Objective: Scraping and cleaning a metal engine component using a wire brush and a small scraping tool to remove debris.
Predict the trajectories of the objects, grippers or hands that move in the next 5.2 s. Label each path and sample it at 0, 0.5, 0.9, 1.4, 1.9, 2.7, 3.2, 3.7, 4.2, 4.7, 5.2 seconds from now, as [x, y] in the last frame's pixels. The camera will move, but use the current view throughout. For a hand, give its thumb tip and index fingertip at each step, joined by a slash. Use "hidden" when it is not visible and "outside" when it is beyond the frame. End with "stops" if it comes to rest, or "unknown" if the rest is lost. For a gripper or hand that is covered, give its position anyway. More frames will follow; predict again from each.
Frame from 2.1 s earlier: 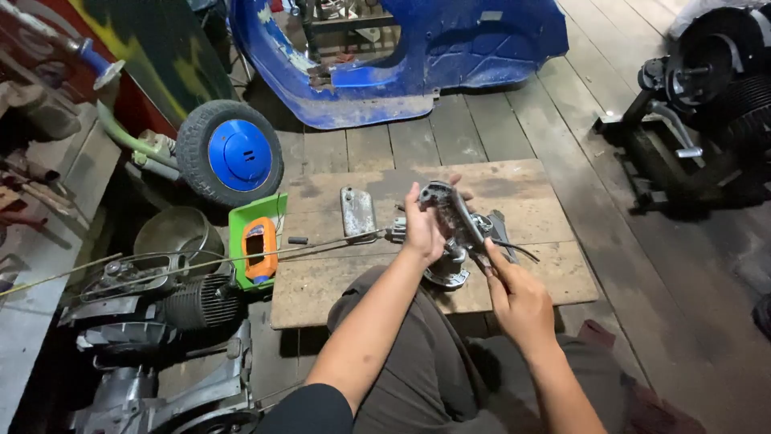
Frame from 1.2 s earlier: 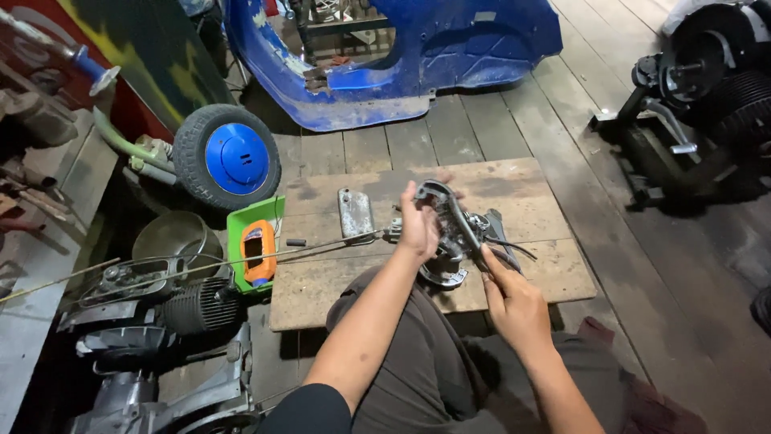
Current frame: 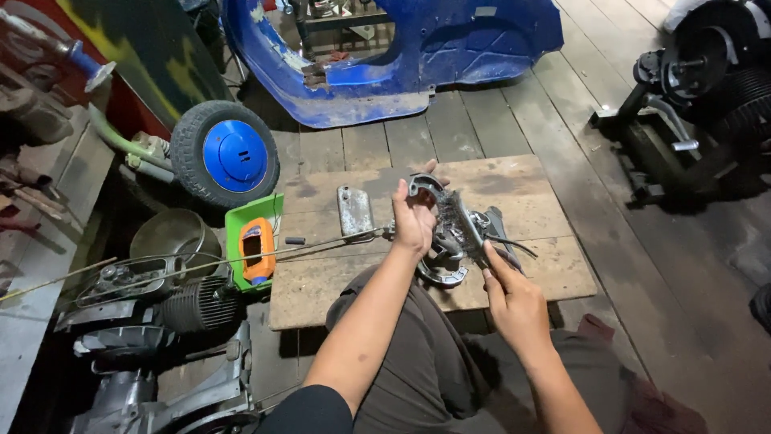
left hand: [400, 178]/[433, 163] [404, 181]/[438, 164] [402, 179]/[445, 169] [395, 179]/[433, 163] [391, 174]/[438, 164] [405, 180]/[449, 172] [412, 180]/[455, 173] [397, 181]/[433, 163] [409, 185]/[451, 178] [402, 186]/[426, 157] [418, 191]/[436, 157]
right hand: [491, 275]/[488, 246] [491, 270]/[489, 238] [493, 270]/[490, 238] [494, 275]/[489, 242] [489, 272]/[485, 239] [488, 265]/[487, 233] [490, 263]/[485, 231] [490, 264]/[485, 234] [478, 266]/[476, 234] [485, 265]/[481, 234] [484, 265]/[482, 236]

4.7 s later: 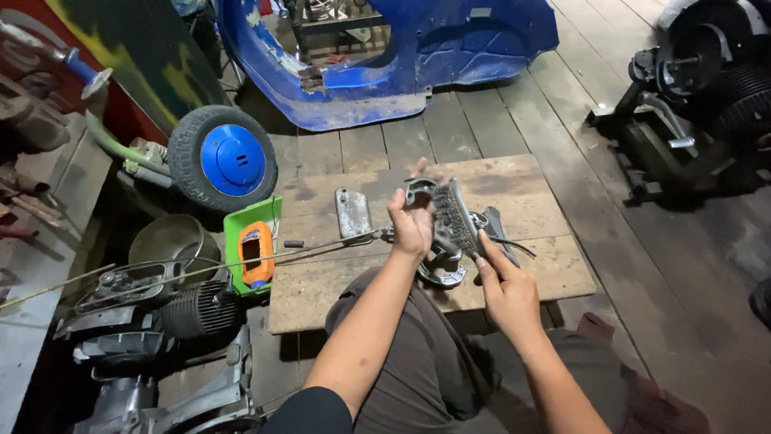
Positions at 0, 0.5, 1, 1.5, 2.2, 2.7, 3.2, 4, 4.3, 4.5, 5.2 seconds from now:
wire brush: [464, 224] [462, 222] [455, 223] [452, 228] [453, 228] [457, 235] [454, 226] [453, 224] [464, 228] [460, 240] [461, 226]
left hand: [399, 188]/[422, 158] [415, 192]/[433, 158] [404, 195]/[427, 161] [406, 196]/[429, 162] [415, 196]/[427, 160] [401, 198]/[416, 159] [413, 194]/[430, 162] [413, 194]/[430, 164] [407, 195]/[427, 164] [397, 194]/[419, 162] [399, 194]/[423, 163]
right hand: [483, 265]/[479, 234] [483, 265]/[480, 236] [475, 266]/[472, 237] [470, 270]/[467, 241] [471, 270]/[468, 241] [479, 274]/[476, 247] [473, 266]/[470, 238] [473, 266]/[469, 236] [487, 270]/[482, 241] [485, 279]/[481, 254] [484, 267]/[480, 238]

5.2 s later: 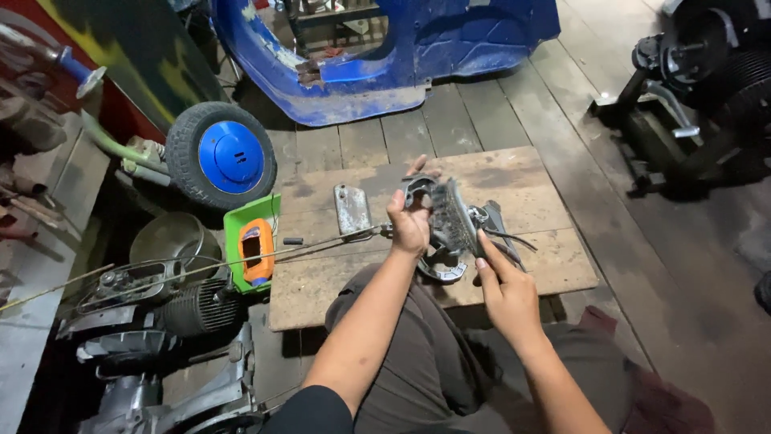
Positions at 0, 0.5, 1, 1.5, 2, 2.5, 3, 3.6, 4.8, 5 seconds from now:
wire brush: [460, 223] [450, 220] [455, 216] [450, 218] [449, 220] [448, 218] [448, 216] [449, 226] [447, 217] [443, 215]
left hand: [397, 191]/[421, 158] [407, 187]/[430, 159] [406, 187]/[423, 157] [382, 187]/[405, 156] [381, 186]/[402, 154] [393, 188]/[415, 152] [404, 192]/[419, 158] [383, 189]/[400, 156] [403, 188]/[419, 154] [400, 186]/[421, 156]
right hand: [483, 265]/[479, 235] [470, 264]/[467, 233] [478, 257]/[474, 228] [472, 258]/[467, 229] [472, 260]/[468, 232] [470, 259]/[466, 230] [472, 259]/[468, 229] [471, 264]/[467, 236] [469, 259]/[466, 229] [465, 259]/[460, 228]

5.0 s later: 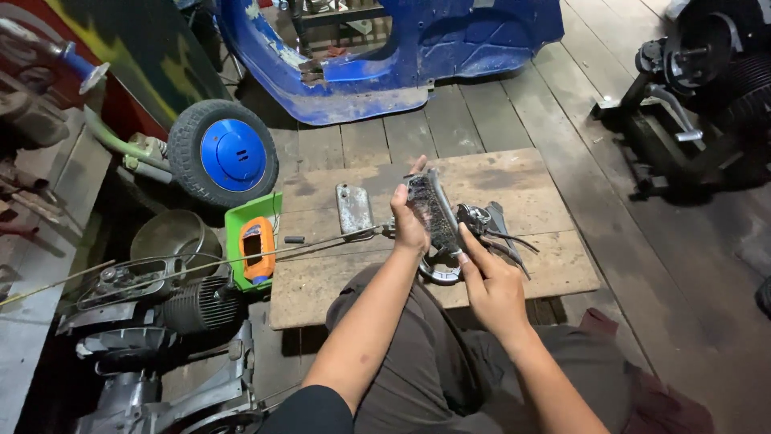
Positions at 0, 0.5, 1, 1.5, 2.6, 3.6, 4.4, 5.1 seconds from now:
wire brush: [445, 216] [454, 232] [445, 218] [452, 219] [453, 232] [451, 219] stops
left hand: [402, 187]/[423, 156] [383, 188]/[403, 156] [404, 188]/[425, 158] [408, 189]/[423, 154] [383, 190]/[404, 156] [395, 184]/[420, 160] [398, 188]/[419, 162] [401, 186]/[421, 159]
right hand: [466, 259]/[462, 229] [479, 269]/[473, 241] [470, 260]/[467, 230] [475, 259]/[471, 228] [476, 270]/[470, 241] [471, 257]/[469, 226] stops

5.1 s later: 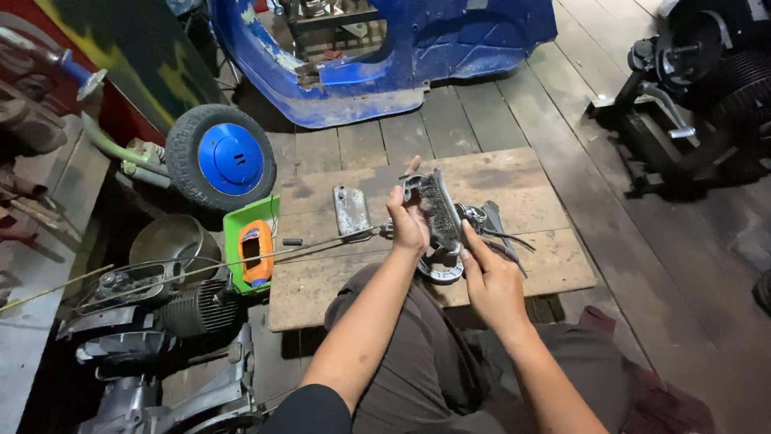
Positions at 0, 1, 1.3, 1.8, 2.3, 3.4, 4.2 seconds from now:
wire brush: [447, 215] [454, 221] [447, 215] [450, 231] [444, 217] [438, 215] [448, 213]
left hand: [396, 186]/[416, 159] [387, 186]/[410, 156] [405, 188]/[423, 160] [378, 188]/[400, 158] [398, 185]/[427, 161] [393, 184]/[422, 156] [394, 180]/[424, 160]
right hand: [466, 255]/[463, 223] [477, 260]/[472, 232] [467, 257]/[463, 226] [476, 268]/[471, 240] [467, 258]/[463, 229] [460, 257]/[456, 226] [470, 252]/[467, 225]

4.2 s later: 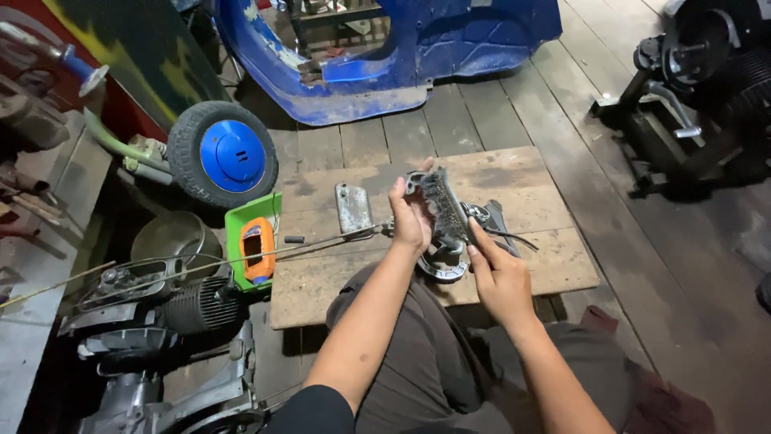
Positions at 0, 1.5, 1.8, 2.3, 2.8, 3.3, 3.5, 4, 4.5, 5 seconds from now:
wire brush: [451, 212] [478, 205] [467, 207] [449, 221] [453, 217] stops
curved metal brake shoe: [420, 181] [428, 186] [427, 186] [423, 176] [427, 180] [438, 187] [424, 180] [433, 183] [426, 181] [431, 185]
left hand: [397, 178]/[427, 158] [373, 174]/[425, 156] [372, 170]/[425, 155] [387, 173]/[427, 154] [406, 175]/[432, 158] [403, 175]/[438, 163] [384, 174]/[422, 156] [401, 176]/[442, 168] [386, 175]/[430, 162] [402, 176]/[444, 170]
right hand: [473, 251]/[470, 224] [492, 241]/[494, 213] [482, 243]/[482, 215] [470, 257]/[468, 229] [473, 259]/[473, 232] [471, 253]/[469, 230] [474, 256]/[471, 232] [472, 255]/[470, 229] [474, 257]/[473, 231] [469, 253]/[469, 226]

